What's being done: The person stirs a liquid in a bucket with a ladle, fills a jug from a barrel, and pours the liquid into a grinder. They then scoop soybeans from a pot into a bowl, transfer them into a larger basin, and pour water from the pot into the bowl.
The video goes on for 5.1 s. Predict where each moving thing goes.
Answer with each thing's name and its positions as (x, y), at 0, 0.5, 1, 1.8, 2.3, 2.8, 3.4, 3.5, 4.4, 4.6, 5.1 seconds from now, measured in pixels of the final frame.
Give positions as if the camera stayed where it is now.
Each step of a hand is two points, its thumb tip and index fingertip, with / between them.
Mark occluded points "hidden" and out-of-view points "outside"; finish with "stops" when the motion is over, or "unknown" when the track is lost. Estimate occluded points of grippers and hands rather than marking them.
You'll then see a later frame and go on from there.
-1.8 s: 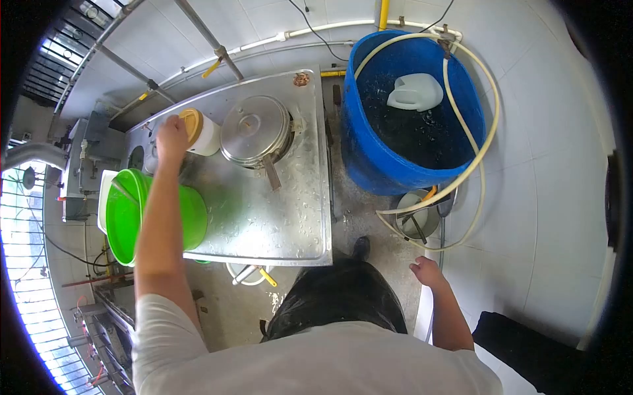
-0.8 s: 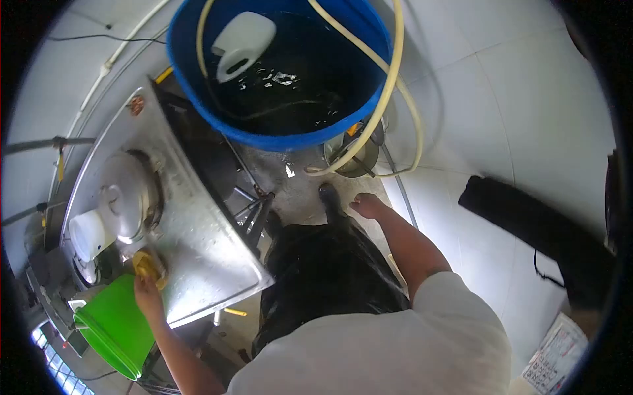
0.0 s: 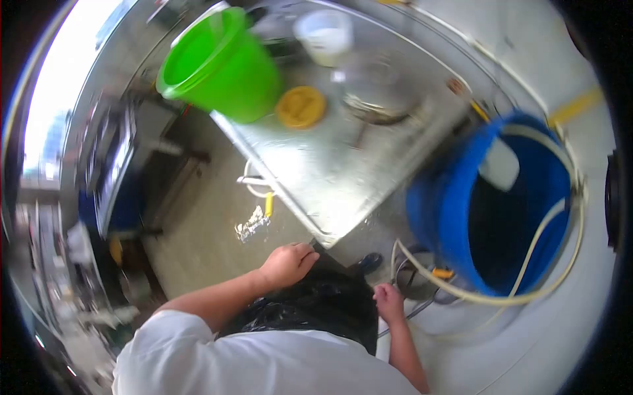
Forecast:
long metal ladle: (188, 7) (188, 7) (224, 61) (198, 48) (190, 48) (188, 39) (180, 177) (195, 206) (237, 232) (217, 241) (215, 261)
white plastic jug scoop: (500, 165) (500, 165) (500, 165) (500, 165) (500, 165) (500, 165) (500, 165) (500, 165) (477, 198) (491, 201) (384, 300)
left hand: (314, 254)/(310, 253) (218, 232)/(221, 234) (181, 238)/(185, 241) (193, 208)/(197, 211) (203, 197)/(207, 202) (220, 170)/(225, 179) (194, 187)/(198, 194) (204, 213)/(206, 218) (237, 248)/(243, 253) (230, 250)/(235, 254) (231, 267)/(234, 268)
right hand: (377, 286)/(377, 288) (181, 77)/(187, 69) (212, 45)/(219, 37) (220, 54)/(213, 38) (226, 72)/(223, 50) (231, 82)/(230, 57) (487, 166)/(487, 168) (489, 190)/(494, 191) (469, 193)/(469, 196) (497, 199)/(497, 199) (326, 324)/(327, 276)

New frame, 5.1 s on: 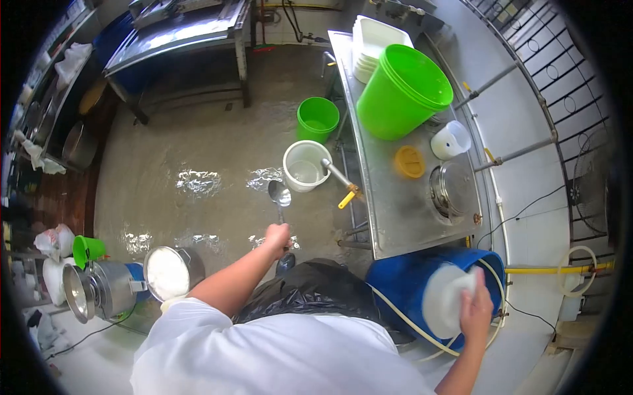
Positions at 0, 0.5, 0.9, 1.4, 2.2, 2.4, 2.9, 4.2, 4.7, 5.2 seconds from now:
long metal ladle: (281, 211) (270, 164) (269, 172) (261, 168) (274, 171) (278, 171) (505, 164) (476, 148) (475, 152) (485, 150)
white plastic jug scoop: (450, 299) (350, 234) (420, 245) (472, 279) stops
left hand: (287, 226)/(289, 229) (298, 177)/(300, 177) (257, 175)/(256, 181) (265, 197)/(263, 207) (240, 132)/(243, 142) (229, 132)/(233, 133) (264, 230)/(262, 231) (271, 276)/(269, 283) (254, 300)/(249, 303) (268, 284)/(263, 290)
right hand: (467, 291)/(478, 271) (300, 209)/(309, 194) (455, 237)/(474, 213) (450, 259)/(456, 253) (316, 232)/(319, 206) (343, 228)/(340, 204) (503, 207)/(511, 193) (497, 143)/(497, 146) (488, 153)/(487, 157) (494, 164)/(496, 163)

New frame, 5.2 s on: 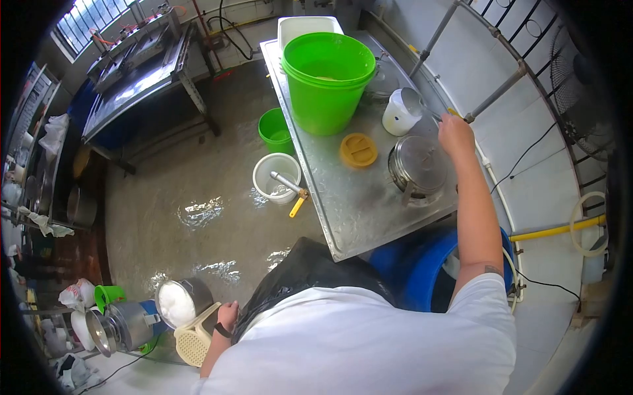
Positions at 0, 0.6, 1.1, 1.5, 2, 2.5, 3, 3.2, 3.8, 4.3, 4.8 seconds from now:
long metal ladle: (425, 111) (428, 119) (415, 113) (430, 113) (436, 110) (419, 117) (436, 124) (438, 122) (227, 223) (139, 318) (154, 310)
left hand: (237, 300)/(237, 306) (242, 314)/(241, 320) (237, 297)/(238, 304) (244, 317)/(242, 323) (238, 286)/(237, 291) (233, 308)/(230, 313) (232, 304)/(231, 309) (232, 300)/(231, 305) (250, 341)/(251, 345) (243, 373)/(252, 374) (278, 358)/(288, 358)
right hand: (441, 123)/(445, 122) (450, 122)/(450, 126) (435, 104)/(436, 106) (447, 132)/(450, 127) (446, 145)/(451, 136) (440, 117)/(443, 121) (459, 140)/(456, 141) (469, 146)/(466, 143) (268, 207)/(265, 202) (140, 309)/(138, 306) (154, 298)/(151, 295)

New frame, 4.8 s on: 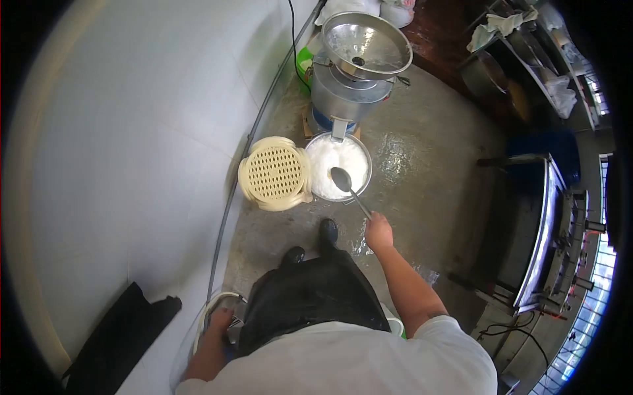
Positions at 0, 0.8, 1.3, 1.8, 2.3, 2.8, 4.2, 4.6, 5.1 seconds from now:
long metal ladle: (355, 197) (358, 181) (344, 182) (325, 169) (358, 168) (356, 182) (332, 194) (332, 190) (382, 182)
cream plastic stool: (275, 174) (275, 174) (274, 178) (253, 234) (227, 287) stops
left hand: (233, 309)/(228, 311) (272, 259)/(259, 256) (266, 187)/(263, 194) (230, 242)/(228, 250) (269, 325)/(271, 331) (266, 320)/(267, 323) (238, 283)/(239, 288) (228, 262)/(228, 267) (228, 258)/(227, 261)
right hand: (369, 218)/(375, 210) (366, 186)/(365, 189) (359, 195)/(357, 195) (349, 186)/(343, 174) (362, 175)/(363, 176) (366, 197)/(362, 197) (336, 195)/(337, 196) (344, 203)/(343, 204) (389, 217)/(397, 203)

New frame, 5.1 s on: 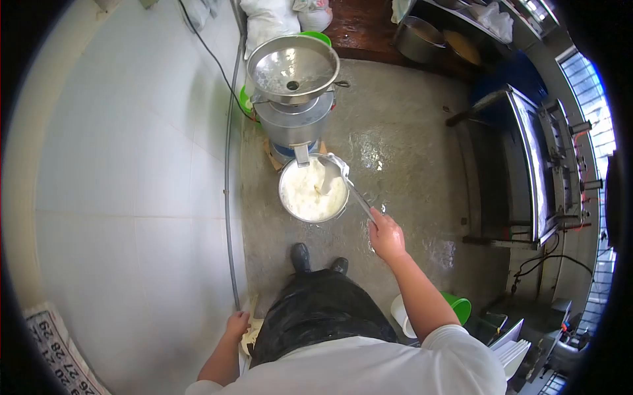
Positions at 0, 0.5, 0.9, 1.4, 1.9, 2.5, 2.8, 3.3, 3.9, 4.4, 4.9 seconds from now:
long metal ladle: (354, 192) (342, 195) (361, 196) (426, 295) outside outside outside hidden hidden hidden hidden
left hand: (247, 310)/(248, 313) (265, 321)/(258, 322) (257, 331)/(251, 327) (233, 259)/(234, 251) (369, 238)/(359, 229) (396, 344)/(397, 333) (405, 325)/(405, 317) (407, 369)/(405, 361) (390, 358)/(389, 354) (378, 392)/(380, 389) outside
right hand: (373, 222)/(375, 206) (367, 229)/(362, 212) (377, 222)/(378, 209) (431, 321)/(428, 317) outside outside (273, 393)/(271, 391) outside outside outside outside

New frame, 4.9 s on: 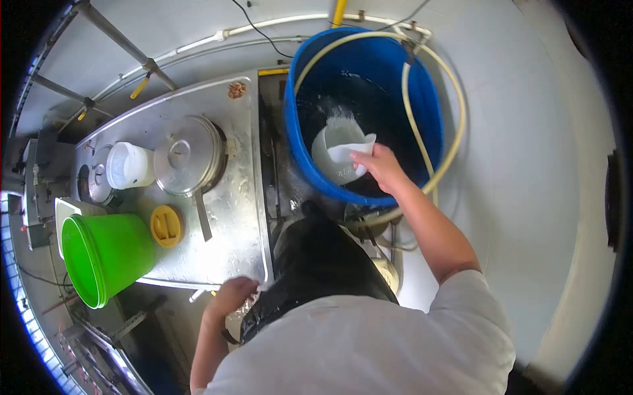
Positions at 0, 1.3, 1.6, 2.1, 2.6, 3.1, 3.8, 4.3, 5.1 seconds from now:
white plastic jug scoop: (342, 150) (420, 351) (409, 349) (366, 130) (359, 151) (322, 135) (311, 113) (311, 113) (321, 126)
left hand: (254, 279)/(255, 287) (413, 270)/(417, 264) (356, 281)/(351, 275) (289, 220)/(273, 194) (283, 214)/(273, 201) (279, 216)/(273, 205) (277, 216)/(271, 206) (278, 214)/(271, 204) (275, 218)/(267, 210)
right hand: (352, 153)/(351, 152) (423, 293)/(439, 302) (420, 293)/(433, 290) (373, 143)/(373, 130) (338, 163)/(344, 159) (324, 150)/(325, 142) (410, 39)/(415, 42) (345, 101)/(347, 98) (314, 133)/(321, 132)

